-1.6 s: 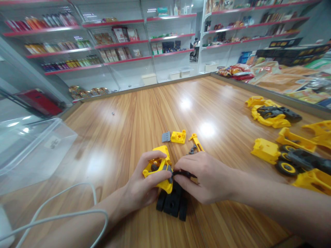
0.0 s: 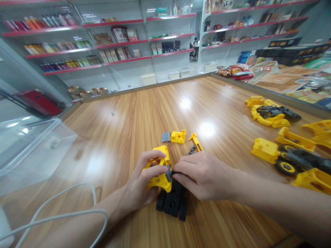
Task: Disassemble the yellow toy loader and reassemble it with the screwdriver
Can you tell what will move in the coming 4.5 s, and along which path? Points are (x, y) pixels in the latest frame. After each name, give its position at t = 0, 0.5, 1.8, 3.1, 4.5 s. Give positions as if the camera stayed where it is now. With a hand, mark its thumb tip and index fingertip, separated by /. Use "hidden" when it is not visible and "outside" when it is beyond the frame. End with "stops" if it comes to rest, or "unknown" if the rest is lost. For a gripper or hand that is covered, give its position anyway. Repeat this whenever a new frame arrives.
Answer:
yellow toy loader cab: (159, 174) (160, 176) (168, 172) (179, 156) (178, 155)
black toy chassis with wheels: (172, 200) (172, 200) (172, 200) (177, 188) (175, 207)
small black screwdriver: (179, 173) (187, 175) (193, 167) (198, 153) (198, 154)
left hand: (157, 179)/(165, 172) (160, 179)/(167, 174) (167, 179)/(158, 157) (167, 201)/(176, 181) (167, 228)/(176, 205)
right hand: (178, 177)/(180, 179) (178, 178)/(187, 186) (175, 188)/(170, 163) (184, 167)/(181, 149) (183, 167)/(181, 148)

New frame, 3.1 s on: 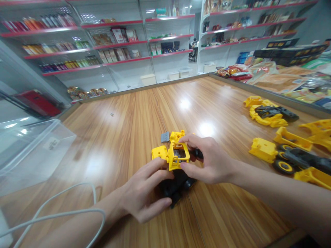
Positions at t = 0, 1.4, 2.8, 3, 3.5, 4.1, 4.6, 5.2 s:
yellow toy loader cab: (178, 156) (177, 155) (172, 168) (171, 168) (170, 173) (178, 176) (183, 181) (177, 177)
black toy chassis with wheels: (176, 187) (174, 206) (148, 176) (147, 178) (145, 183) (155, 179) (160, 179) (158, 176)
small black screwdriver: (197, 153) (197, 154) (192, 166) (192, 166) (193, 165) (193, 166) (199, 169) hidden
left hand: (166, 201)/(175, 180) (167, 228)/(175, 205) (158, 179)/(158, 162) (156, 181)/(161, 168) (155, 186)/(159, 177) (161, 192)/(158, 178) (169, 196)/(164, 152) (171, 190)/(164, 156)
right hand: (183, 166)/(180, 149) (182, 167)/(180, 148) (182, 178)/(173, 159) (182, 179)/(171, 158) (177, 177)/(170, 159) (178, 183)/(164, 154) (190, 186)/(167, 152) (181, 184)/(165, 157)

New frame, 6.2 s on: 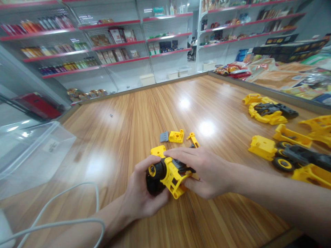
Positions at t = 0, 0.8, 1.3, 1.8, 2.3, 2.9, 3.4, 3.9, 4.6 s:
yellow toy loader cab: (175, 176) (176, 177) (176, 177) (176, 174) (176, 175) (176, 173) (179, 164) (175, 169) (170, 172)
black toy chassis with wheels: (156, 178) (158, 177) (159, 178) (159, 177) (160, 178) (160, 176) (163, 184) (166, 189) (168, 192)
small black screwdriver: hidden hidden hidden (190, 167) hidden hidden (190, 153) (187, 160) (194, 141)
left hand: (166, 188)/(157, 160) (166, 186)/(164, 157) (166, 189)/(166, 159) (165, 186)/(165, 161) (166, 188)/(167, 159) (170, 185)/(170, 159) (164, 175)/(171, 159) (173, 179)/(176, 160) (167, 185)/(172, 162)
right hand: (183, 181)/(166, 158) (185, 180)/(166, 160) (186, 179)/(172, 169) (186, 177)/(173, 167) (187, 177)/(174, 163) (184, 175)/(171, 161) (180, 157)/(182, 165) (177, 164)/(176, 167) (185, 143)/(191, 150)

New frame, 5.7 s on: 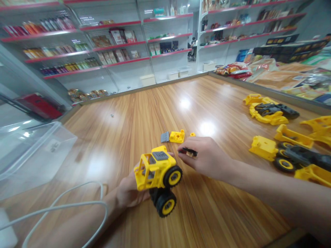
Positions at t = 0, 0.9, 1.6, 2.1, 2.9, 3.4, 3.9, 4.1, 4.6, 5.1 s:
yellow toy loader cab: (154, 169) (155, 153) (158, 149) (155, 145) (158, 154) (153, 158) (151, 155) (151, 154) (150, 149) (150, 147)
black toy chassis with wheels: (165, 192) (154, 178) (158, 166) (155, 161) (167, 177) (167, 177) (161, 177) (159, 175) (158, 168) (157, 167)
small black screwdriver: (188, 152) (186, 181) (186, 161) (179, 164) (185, 164) (185, 160) (182, 163) (178, 165) (173, 165) (174, 163)
small gray screw: hidden (167, 174) (169, 165) (165, 161) hidden hidden hidden hidden hidden hidden
left hand: (152, 182)/(168, 160) (152, 170)/(165, 174) (160, 166)/(171, 170) (156, 162)/(163, 166) (162, 166)/(172, 171) (155, 171)/(162, 165) (152, 165)/(164, 167) (151, 163)/(164, 165) (149, 158)/(161, 162) (148, 158)/(160, 160)
right hand: (181, 154)/(182, 157) (179, 180)/(170, 180) (175, 169)/(177, 164) (178, 167)/(180, 171) (179, 169)/(179, 171) (173, 160)/(175, 157) (170, 167)/(174, 163) (171, 160)/(175, 172) (172, 159)/(176, 173) (176, 159)/(175, 165)

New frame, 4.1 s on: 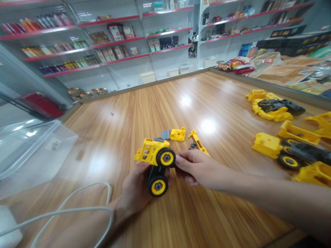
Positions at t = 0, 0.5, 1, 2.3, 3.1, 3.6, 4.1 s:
yellow toy loader cab: (152, 152) (150, 147) (150, 145) (150, 152) (180, 168) (172, 165) (172, 165)
black toy chassis with wheels: (159, 173) (158, 166) (158, 165) (157, 175) (180, 189) (179, 184) (179, 184)
small black screwdriver: (178, 163) (174, 163) (175, 161) (177, 168) (198, 139) (190, 164) (191, 163)
left hand: (151, 161)/(165, 163) (150, 156)/(161, 160) (148, 156)/(160, 158) (148, 160)/(162, 167) (172, 182)/(173, 158) (156, 139)/(155, 132) (164, 132)/(164, 124)
right hand: (172, 157)/(176, 170) (173, 157)/(177, 171) (177, 157)/(176, 163) (174, 163)/(181, 179) (186, 138)/(186, 142) (180, 170)/(180, 169) (180, 164)/(180, 166)

